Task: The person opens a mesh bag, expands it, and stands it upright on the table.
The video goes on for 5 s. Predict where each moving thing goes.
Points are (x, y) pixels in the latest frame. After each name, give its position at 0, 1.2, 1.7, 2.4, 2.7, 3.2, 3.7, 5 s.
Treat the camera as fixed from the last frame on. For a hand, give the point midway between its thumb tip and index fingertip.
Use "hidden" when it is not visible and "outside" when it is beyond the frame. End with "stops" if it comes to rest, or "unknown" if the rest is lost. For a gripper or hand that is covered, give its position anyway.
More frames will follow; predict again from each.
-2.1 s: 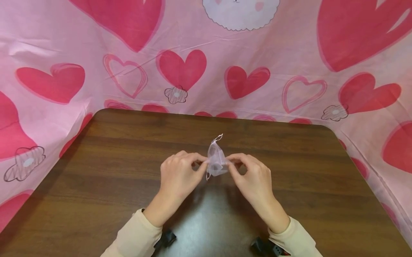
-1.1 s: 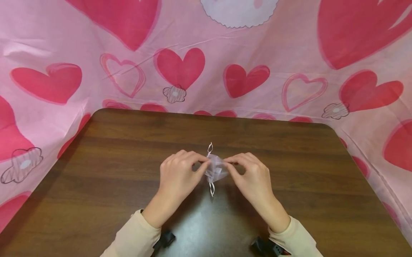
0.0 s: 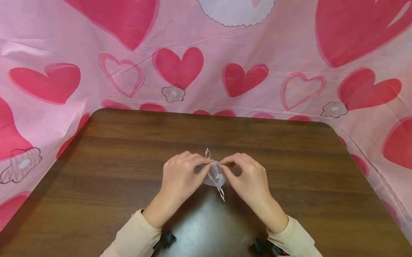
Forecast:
small sheer white mesh drawstring bag: (215, 174) (216, 170) (210, 166) (213, 172) (212, 169) (216, 162) (215, 167) (210, 155)
left hand: (211, 165) (211, 162) (202, 157) (207, 164) (203, 161) (202, 159) (208, 160) (196, 150)
right hand: (222, 167) (224, 166) (220, 169) (220, 168) (218, 168) (227, 161) (224, 165) (224, 160)

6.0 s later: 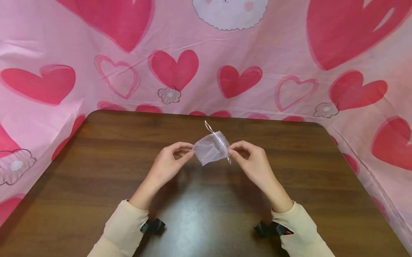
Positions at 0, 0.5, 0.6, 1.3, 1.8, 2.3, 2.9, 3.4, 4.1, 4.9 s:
small sheer white mesh drawstring bag: (211, 148) (209, 157) (208, 158) (207, 164) (208, 163) (208, 164) (207, 163) (208, 164) (211, 160) (207, 160)
left hand: (193, 151) (188, 152) (187, 152) (204, 153) (205, 153) (205, 152) (202, 154) (200, 155) (206, 155) (198, 152)
right hand: (228, 152) (221, 153) (221, 155) (217, 160) (216, 156) (213, 158) (212, 155) (216, 159) (216, 149) (219, 156)

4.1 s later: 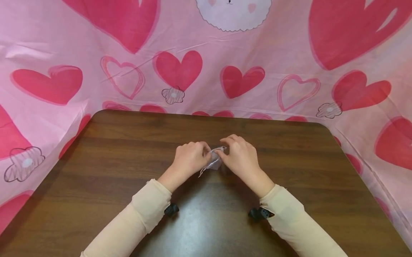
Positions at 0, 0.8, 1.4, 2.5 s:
left hand: (209, 154) (201, 151) (204, 153) (211, 146)

